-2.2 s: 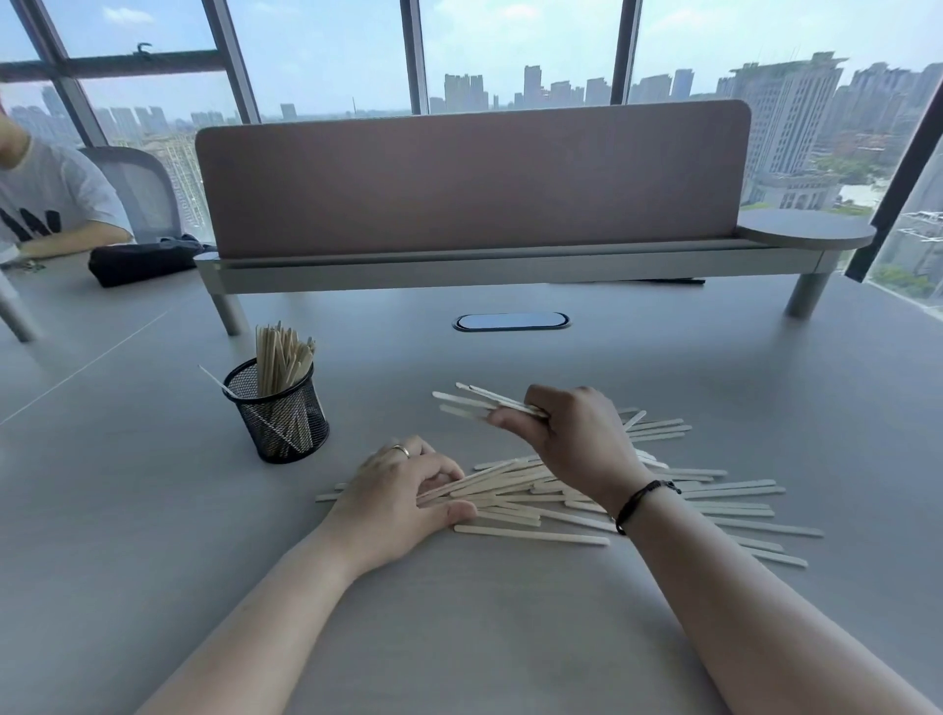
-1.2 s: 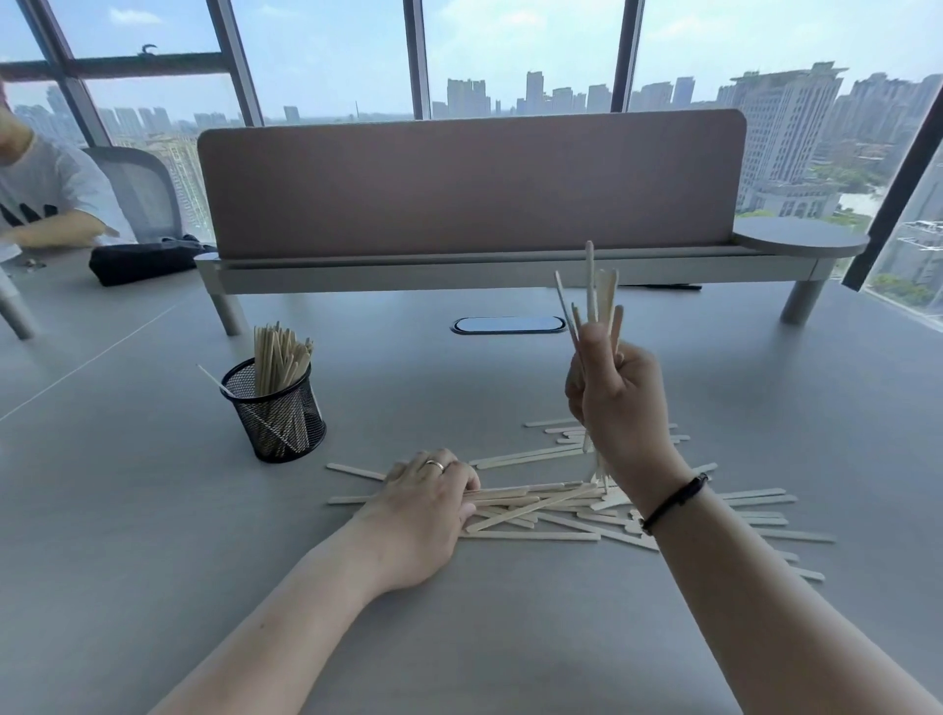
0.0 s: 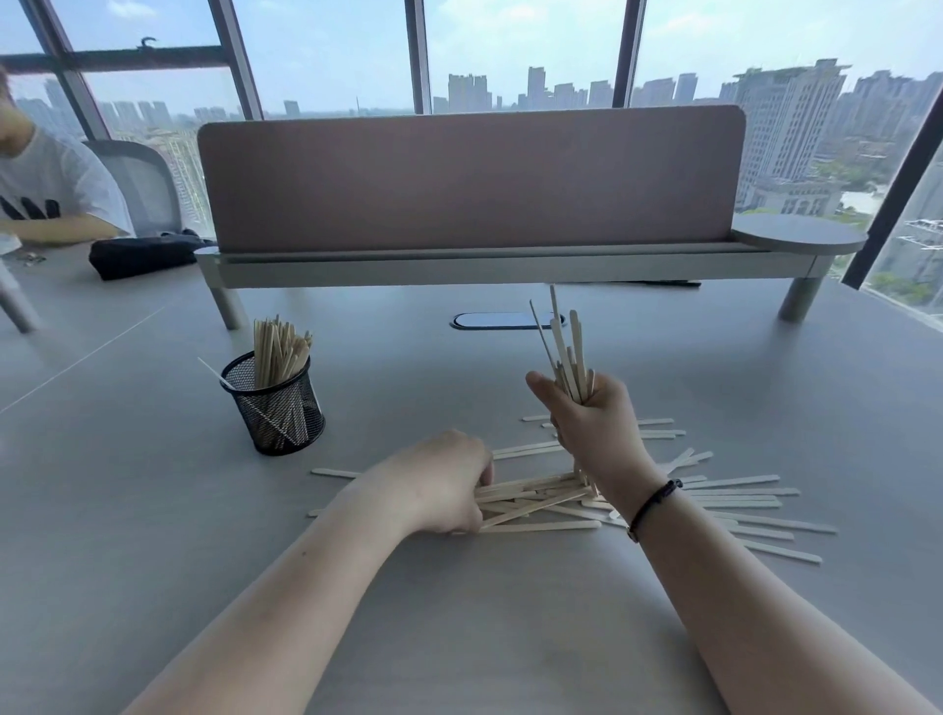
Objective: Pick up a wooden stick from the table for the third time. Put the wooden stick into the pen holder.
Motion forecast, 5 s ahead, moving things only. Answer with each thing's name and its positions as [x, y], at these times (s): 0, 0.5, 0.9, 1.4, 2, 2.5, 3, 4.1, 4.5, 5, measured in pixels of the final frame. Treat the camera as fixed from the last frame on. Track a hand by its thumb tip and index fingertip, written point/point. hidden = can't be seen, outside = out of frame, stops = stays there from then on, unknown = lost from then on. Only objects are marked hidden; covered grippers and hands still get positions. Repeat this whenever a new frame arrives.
bunch of wooden sticks: [576, 386] [589, 387] [593, 386] [609, 373] [484, 362] [470, 409] [467, 404] [320, 328] [240, 348] hidden
bunch of wooden sticks: [489, 495] [484, 474] [485, 473] [423, 385] [329, 399] [364, 428] [315, 434] [268, 413] [239, 417] [237, 427]
left hand: [467, 509]/[482, 491] [491, 477]/[485, 472] [498, 472]/[486, 478] [424, 396]/[415, 417] [368, 368]/[358, 428] [390, 385]/[374, 439] [340, 363]/[314, 436] [277, 354]/[267, 427] [236, 360]/[249, 423] [163, 363]/[213, 431]
right hand: [528, 376]/[586, 415] [537, 367]/[586, 412] [544, 364]/[586, 411] [576, 336]/[601, 400] [447, 337]/[470, 383] [424, 362]/[449, 396] [425, 322]/[466, 377] [292, 246]/[331, 290] [195, 280]/[217, 299] [240, 283]/[249, 294]

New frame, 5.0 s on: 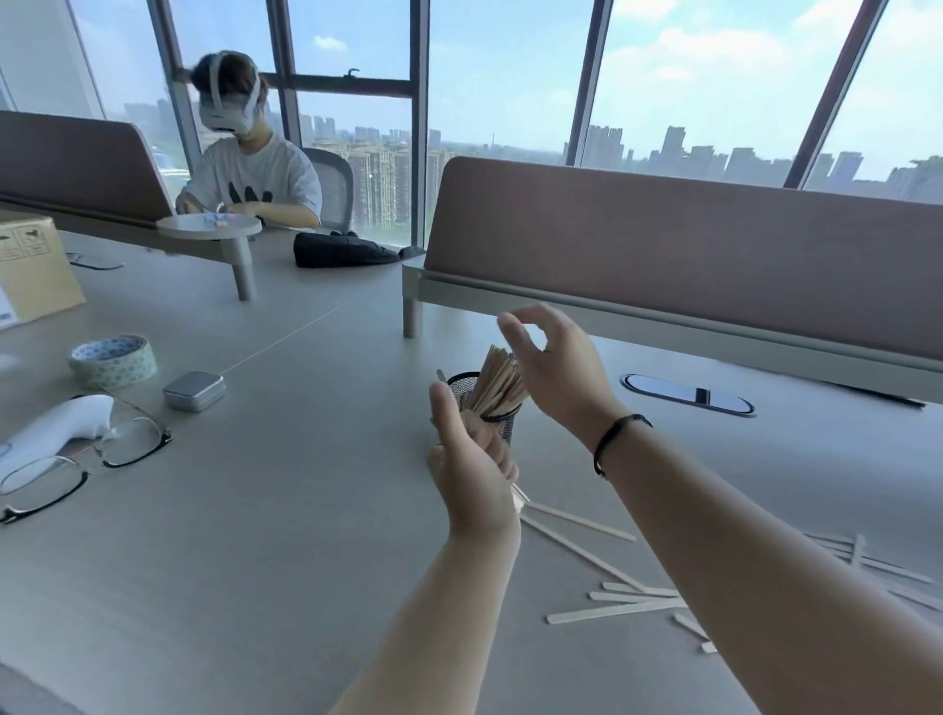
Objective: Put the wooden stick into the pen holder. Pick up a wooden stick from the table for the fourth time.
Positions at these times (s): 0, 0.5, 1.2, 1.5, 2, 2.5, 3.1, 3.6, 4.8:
bunch of wooden sticks: [494, 460] [464, 332] hidden hidden hidden hidden hidden hidden hidden
left hand: [447, 383]/[468, 457] [446, 256]/[443, 308] [660, 440]/[641, 403] [700, 686]/[688, 530] [715, 590]/[685, 518] [720, 630]/[670, 523] [632, 576]/[648, 548] [617, 554]/[644, 541] [633, 553]/[648, 546]
right hand: [505, 316]/[501, 326] [630, 491]/[633, 490] [684, 583]/[676, 510] [851, 574]/[845, 523] [743, 552]/[743, 541] [829, 639]/[788, 514] [788, 651]/[767, 556] [744, 638]/[722, 520] [718, 600]/[771, 579]

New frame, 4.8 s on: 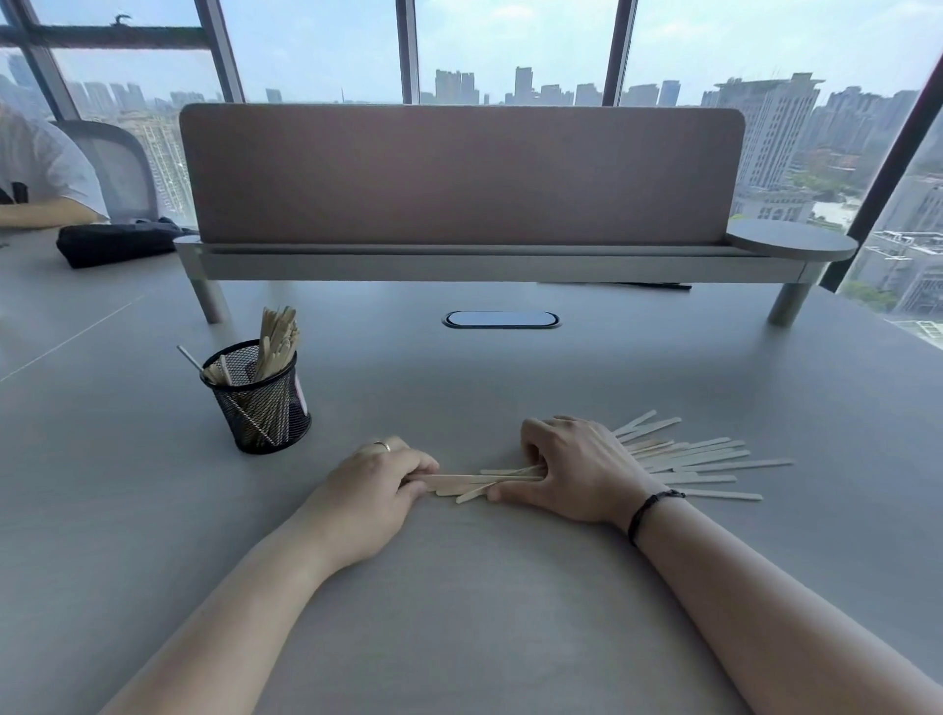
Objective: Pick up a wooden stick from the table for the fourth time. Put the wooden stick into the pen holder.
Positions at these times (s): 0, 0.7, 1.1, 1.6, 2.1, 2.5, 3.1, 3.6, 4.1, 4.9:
bunch of wooden sticks: [567, 469] [546, 466] [547, 457] [534, 457] [528, 481] [524, 483] [591, 371] [520, 416] [501, 464] [355, 351]
bunch of wooden sticks: [427, 478] [416, 475] [410, 464] [403, 472] [427, 488] [409, 494] [384, 398] [389, 457] [385, 471] [274, 446]
left hand: [426, 477]/[441, 466] [414, 475]/[429, 477] [417, 466]/[431, 452] [445, 474]/[416, 473] [466, 494]/[447, 482] [455, 489]/[442, 484] [424, 383]/[357, 443] [442, 411]/[396, 459] [428, 412]/[388, 467] [265, 371]/[277, 438]
right hand: [492, 494]/[543, 462] [491, 483]/[561, 467] [496, 462]/[572, 463] [484, 480]/[562, 458] [462, 512]/[537, 483] [448, 511]/[500, 471] [533, 350]/[596, 394] [479, 331]/[524, 401] [447, 418]/[501, 461] [316, 284]/[361, 325]

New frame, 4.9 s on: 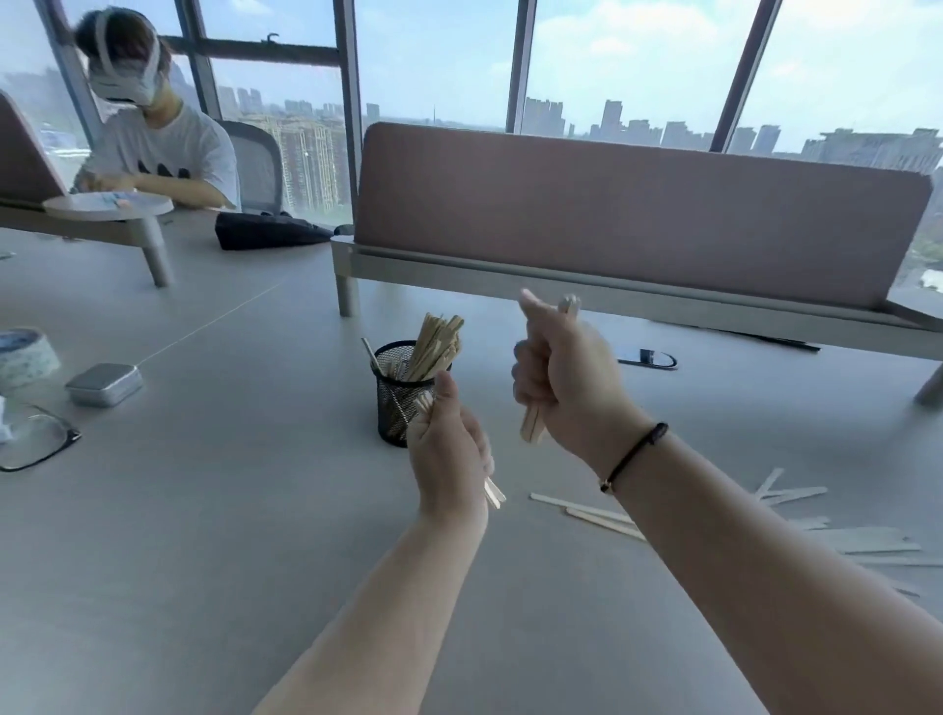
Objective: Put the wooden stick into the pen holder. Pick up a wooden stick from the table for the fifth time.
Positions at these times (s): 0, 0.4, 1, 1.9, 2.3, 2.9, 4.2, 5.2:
bunch of wooden sticks: [550, 372] [410, 288] hidden hidden hidden hidden hidden hidden
bunch of wooden sticks: [454, 447] [450, 431] [413, 415] [432, 307] hidden hidden hidden hidden
bunch of wooden sticks: hidden hidden hidden hidden [857, 558] [736, 497] [694, 517] [696, 528]
left hand: [449, 375]/[464, 441] [453, 377]/[449, 444] [414, 350]/[415, 426] [451, 236]/[464, 235] [682, 565]/[663, 481] [644, 560]/[623, 465] [567, 479]/[575, 477] [584, 485]/[577, 476]
right hand: [519, 304]/[566, 349] [386, 227]/[398, 266] [478, 314]/[483, 334] [695, 488]/[696, 465] [798, 615]/[766, 478] [639, 512]/[638, 473] [685, 547]/[680, 518] [641, 545]/[647, 510]

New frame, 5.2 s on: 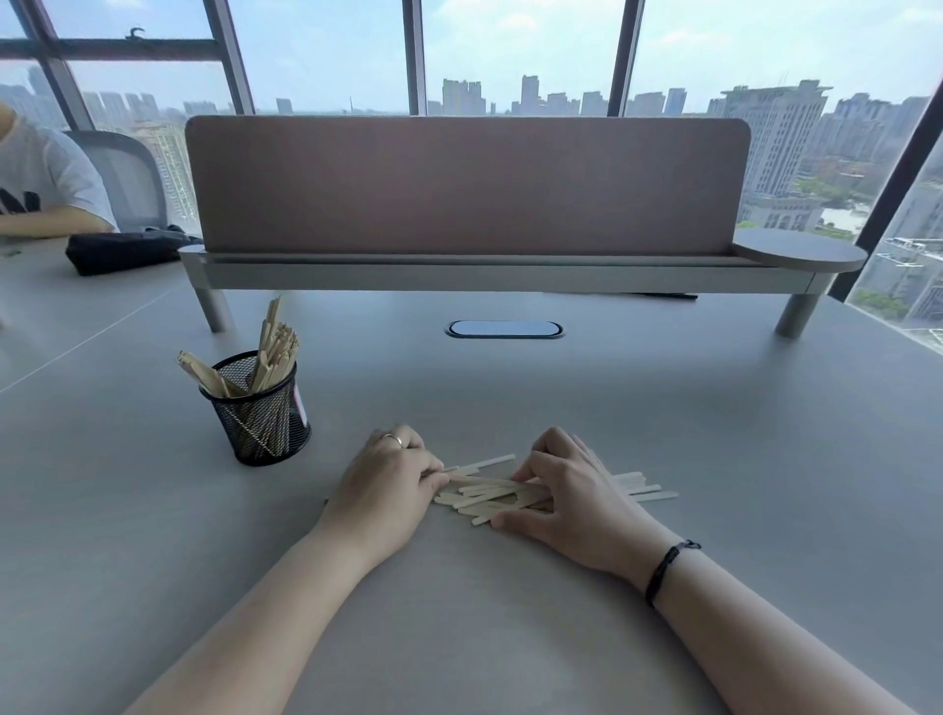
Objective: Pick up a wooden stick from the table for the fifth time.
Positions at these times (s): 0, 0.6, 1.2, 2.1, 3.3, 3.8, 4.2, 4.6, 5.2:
bunch of wooden sticks: [545, 494] [552, 499] [551, 491] [564, 450] [574, 479] [654, 442] [646, 443] [650, 447] [619, 447]
bunch of wooden sticks: [427, 476] [434, 486] [432, 486] [438, 475] [458, 467] [543, 496] [519, 492] [490, 488] [466, 486]
left hand: [446, 470]/[442, 461] [453, 475]/[453, 477] [451, 470]/[460, 475] [439, 489]/[451, 465] [502, 457]/[446, 493] [575, 496]/[558, 493] [539, 489]/[534, 479] [496, 485]/[494, 485] [466, 475]/[481, 474]
right hand: [491, 522]/[509, 483] [483, 520]/[532, 495] [488, 507]/[556, 491] [525, 450]/[587, 466] [519, 433]/[575, 476] [625, 382]/[670, 438] [614, 382]/[661, 440] [625, 382]/[667, 435] [567, 473]/[586, 463]

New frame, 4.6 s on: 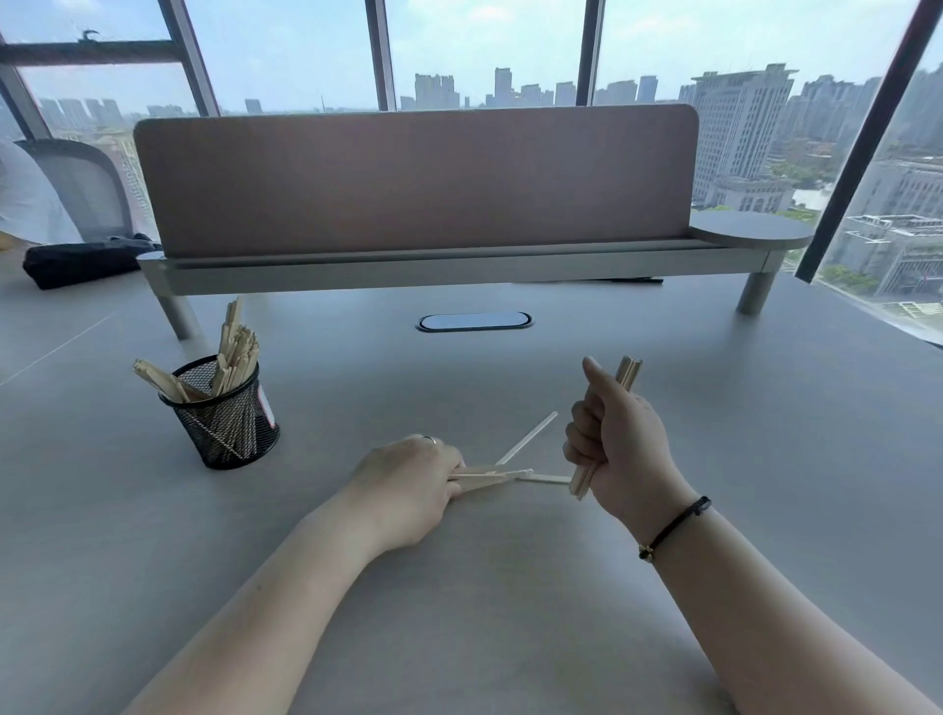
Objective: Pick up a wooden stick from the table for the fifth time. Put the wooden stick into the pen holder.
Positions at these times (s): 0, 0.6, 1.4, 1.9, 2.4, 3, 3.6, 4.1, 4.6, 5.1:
bunch of wooden sticks: [606, 426] [578, 429] [539, 441] [535, 441] [536, 430] [534, 407] [520, 447] [413, 458] [261, 388] [188, 297]
bunch of wooden sticks: [457, 476] [434, 476] [411, 445] [420, 466] [412, 415] [370, 433] [369, 456] [250, 431] [116, 318] [166, 369]
left hand: [462, 472]/[461, 473] [433, 465]/[448, 464] [451, 461]/[407, 466] [429, 470]/[420, 480] [415, 413]/[410, 431] [411, 385]/[369, 440] [391, 377]/[358, 441] [242, 318]/[233, 404] [110, 237]/[95, 267] [135, 282]/[155, 271]
right hand: [580, 365]/[621, 413] [530, 456]/[548, 446] [522, 440]/[524, 439] [518, 444]/[522, 451] [518, 421]/[529, 422] [494, 358]/[536, 404] [492, 367]/[527, 432] [381, 362]/[440, 423] [252, 297]/[283, 364] [199, 203]/[204, 244]

